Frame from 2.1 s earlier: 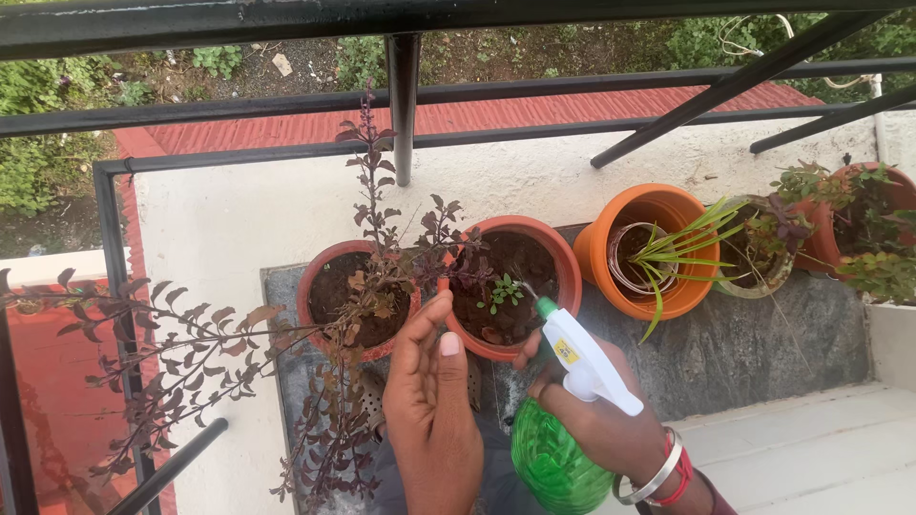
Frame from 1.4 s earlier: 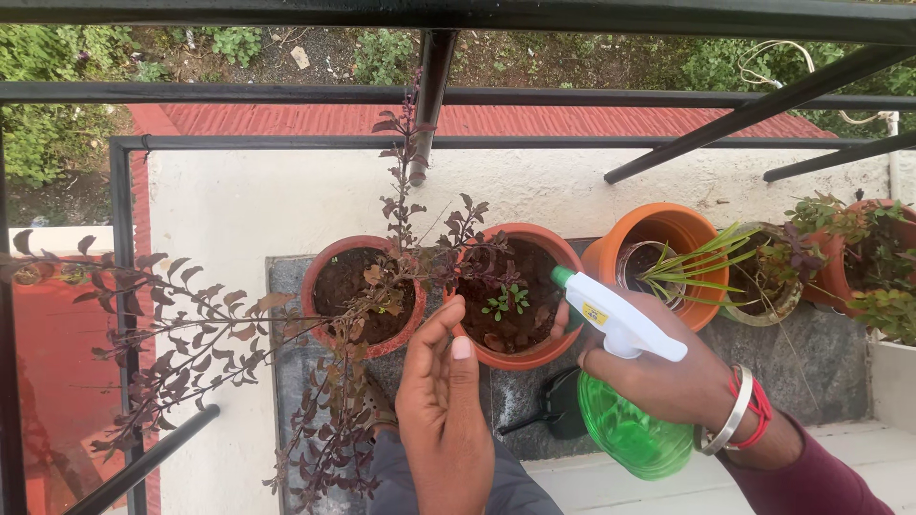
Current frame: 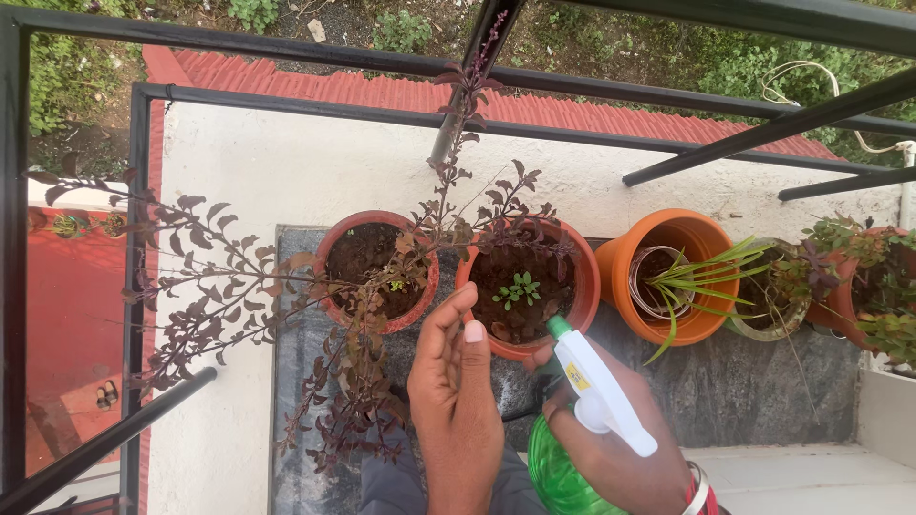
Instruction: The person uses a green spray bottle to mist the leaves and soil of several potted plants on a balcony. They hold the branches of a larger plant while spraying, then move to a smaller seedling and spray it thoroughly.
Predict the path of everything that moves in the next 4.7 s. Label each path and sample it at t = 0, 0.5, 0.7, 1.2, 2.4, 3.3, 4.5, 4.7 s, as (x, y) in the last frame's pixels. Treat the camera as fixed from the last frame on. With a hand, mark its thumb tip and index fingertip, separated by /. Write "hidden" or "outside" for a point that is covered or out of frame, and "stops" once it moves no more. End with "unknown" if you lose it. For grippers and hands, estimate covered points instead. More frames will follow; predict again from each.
green spray bottle: (580, 433) (571, 429) (558, 418) (551, 419) (530, 419) (523, 418) stops
left hand: (470, 326)/(473, 295) (468, 331)/(471, 300) (472, 334)/(473, 300) (471, 333)/(474, 299) (471, 329)/(470, 298) (459, 333)/(447, 301) (415, 329)/(402, 297) (440, 327)/(426, 294)
right hand: (560, 415)/(540, 362) (554, 413)/(555, 364) (538, 397)/(543, 360) (533, 402)/(535, 359) (507, 394)/(502, 366) (506, 395)/(498, 347) (500, 400)/(489, 361) (504, 396)/(495, 357)

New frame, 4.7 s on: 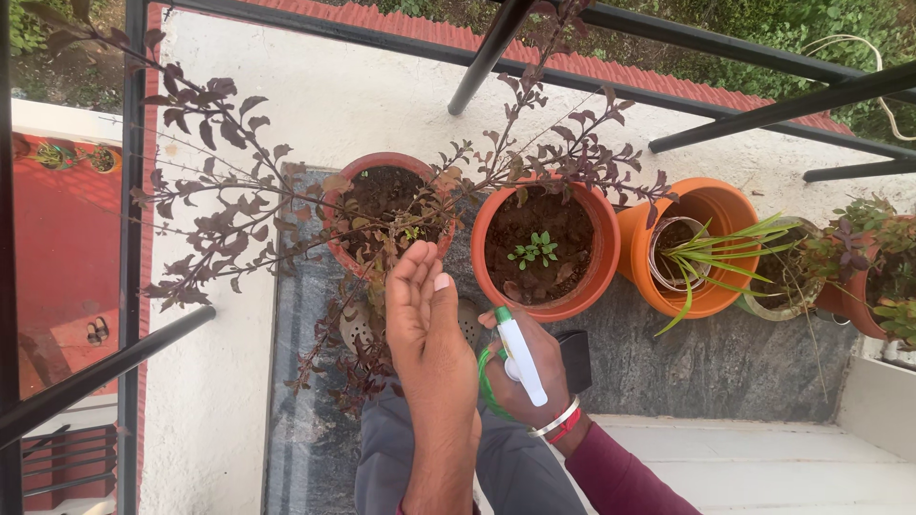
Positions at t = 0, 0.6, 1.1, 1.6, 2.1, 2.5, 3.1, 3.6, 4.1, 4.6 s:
green spray bottle: (510, 375) (521, 360) (521, 355) (524, 354) (517, 356) (537, 350) (533, 322) (545, 310) (549, 303) (534, 319)
left hand: (437, 279)/(424, 246) (453, 280)/(446, 246) (456, 276)/(451, 243) (460, 277)/(457, 246) (460, 273)/(454, 242) (460, 234)/(459, 202) (464, 162)/(462, 127) (472, 174)/(470, 144) (473, 185)/(475, 157) (457, 198)/(457, 170)
right hand: (495, 357)/(488, 317) (506, 341)/(501, 307) (505, 336)/(499, 299) (506, 332)/(500, 298) (499, 335)/(491, 304) (515, 326)/(516, 292) (504, 296)/(502, 251) (508, 271)/(519, 227) (514, 264)/(527, 213) (502, 287)/(510, 245)

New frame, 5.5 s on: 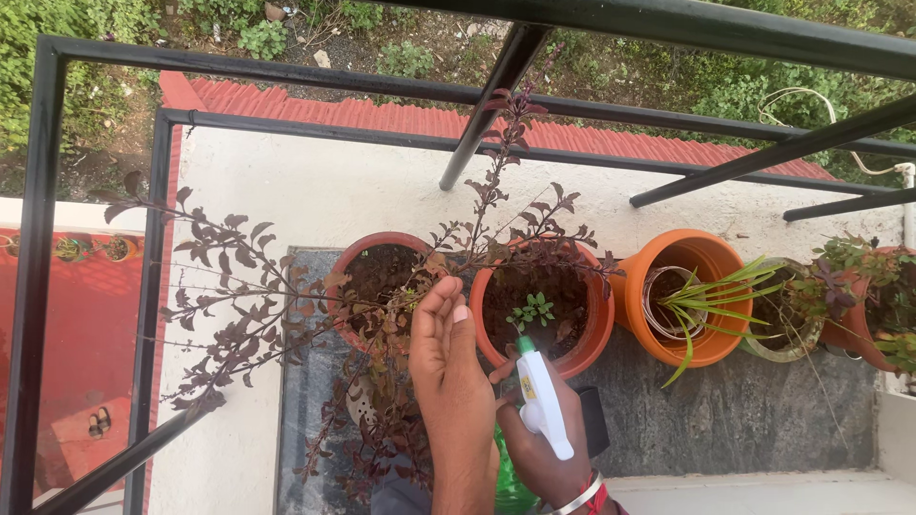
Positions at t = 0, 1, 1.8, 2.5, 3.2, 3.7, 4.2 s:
green spray bottle: (528, 429) (575, 445) (672, 365) (628, 386) (547, 413) (545, 434) (549, 453)
left hand: (457, 306)/(455, 282) (500, 316)/(499, 281) (482, 305)/(480, 278) (487, 313)/(487, 288) (492, 321)/(495, 301) (489, 326)/(490, 310) (492, 331)/(492, 309)
right hand: (506, 406)/(498, 368) (554, 418)/(564, 375) (627, 345)/(608, 312) (599, 357)/(576, 314) (531, 399)/(523, 360) (531, 413)/(523, 361) (531, 431)/(522, 406)

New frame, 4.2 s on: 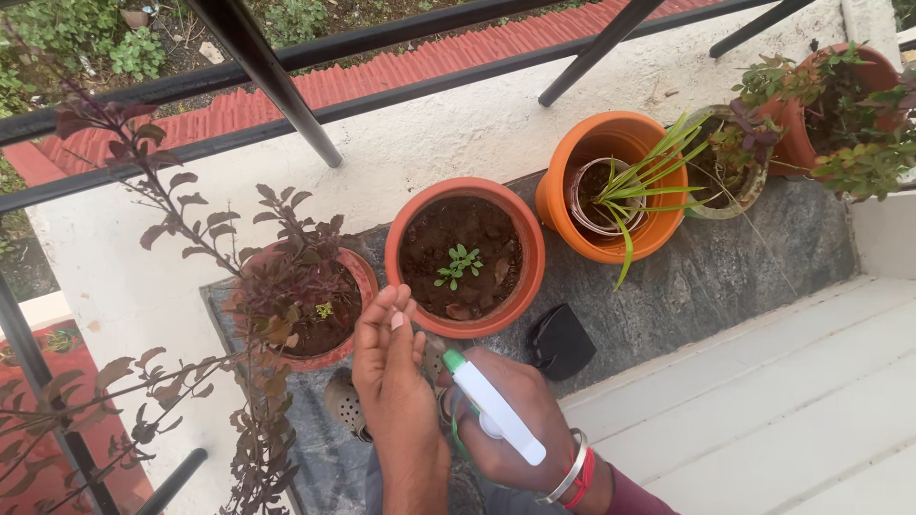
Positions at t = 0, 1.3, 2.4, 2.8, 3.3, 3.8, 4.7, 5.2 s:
green spray bottle: (487, 421) (470, 416) (469, 412) (460, 375) (426, 353) (412, 350) (421, 361) (424, 356)
left hand: (396, 317)/(395, 289) (369, 332)/(370, 307) (363, 338)/(366, 313) (381, 338)/(382, 312) (387, 361)/(355, 338) (367, 360)/(345, 346) (363, 370)/(346, 355) (369, 369)/(354, 364)
right hand: (464, 404)/(446, 383) (454, 404)/(429, 376) (443, 397)/(427, 371) (435, 364)/(427, 333) (385, 354)/(390, 309) (401, 348)/(402, 314) (397, 363)/(382, 320) (397, 367)/(388, 316)

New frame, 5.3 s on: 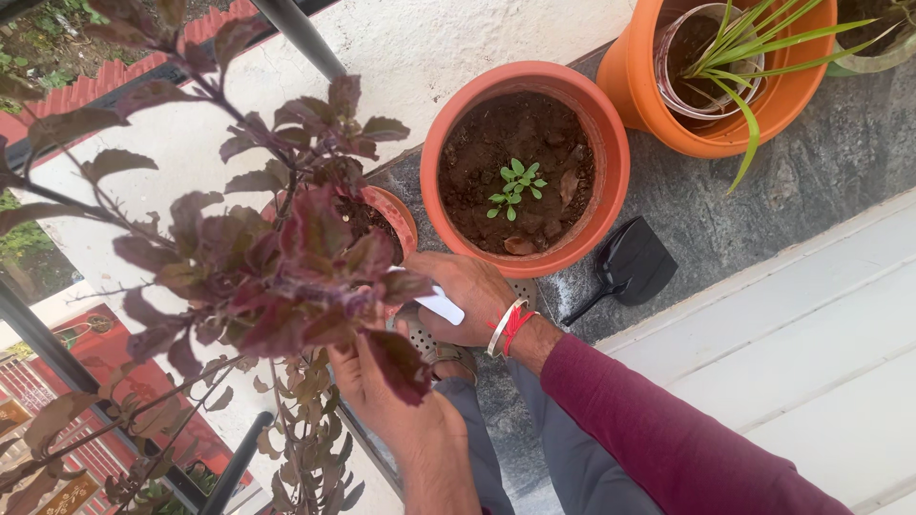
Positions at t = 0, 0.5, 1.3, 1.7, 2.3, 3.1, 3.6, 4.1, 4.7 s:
green spray bottle: (438, 308) (431, 310) (436, 339) (422, 330) (404, 323) (400, 324) (402, 322) (403, 325) (491, 332)
left hand: (357, 329)/(352, 314) (352, 337)/(349, 314) (375, 344)/(363, 321) (354, 318)/(350, 304) (347, 303)/(344, 291) (346, 302)/(343, 290) (348, 302)/(344, 290) (355, 299)/(352, 287) (419, 288)/(417, 273)
right hand: (418, 314)/(400, 274) (428, 327)/(419, 296) (435, 346)/(412, 319) (417, 330)/(411, 306) (397, 324)/(393, 294) (390, 319)/(389, 299) (387, 326)/(379, 299) (396, 324)/(391, 299) (476, 315)/(485, 289)

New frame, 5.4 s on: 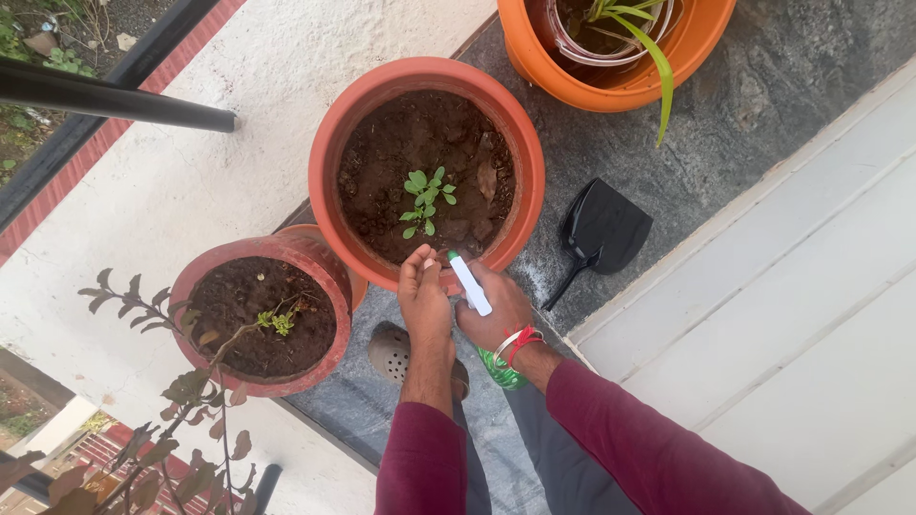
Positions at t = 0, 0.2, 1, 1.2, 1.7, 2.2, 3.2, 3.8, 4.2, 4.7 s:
green spray bottle: (485, 319) (482, 309) (482, 297) (481, 295) (481, 294) (485, 293) (487, 303) (487, 305) (492, 303) (468, 259)
left hand: (431, 263)/(432, 248) (429, 261)/(429, 245) (429, 275)/(431, 260) (427, 278)/(428, 262) (425, 276)/(426, 262) (425, 275)/(426, 260) (428, 255)/(430, 239) (421, 259)/(422, 242) (417, 244)/(423, 227) (430, 192)/(434, 170)
right hand: (462, 301)/(464, 281) (462, 294)/(465, 272) (464, 277)/(462, 260) (464, 275)/(464, 259) (461, 275)/(460, 255) (468, 272)/(468, 259) (466, 287)/(465, 266) (468, 292)/(465, 265) (475, 289)/(477, 252) (446, 257)/(444, 227)

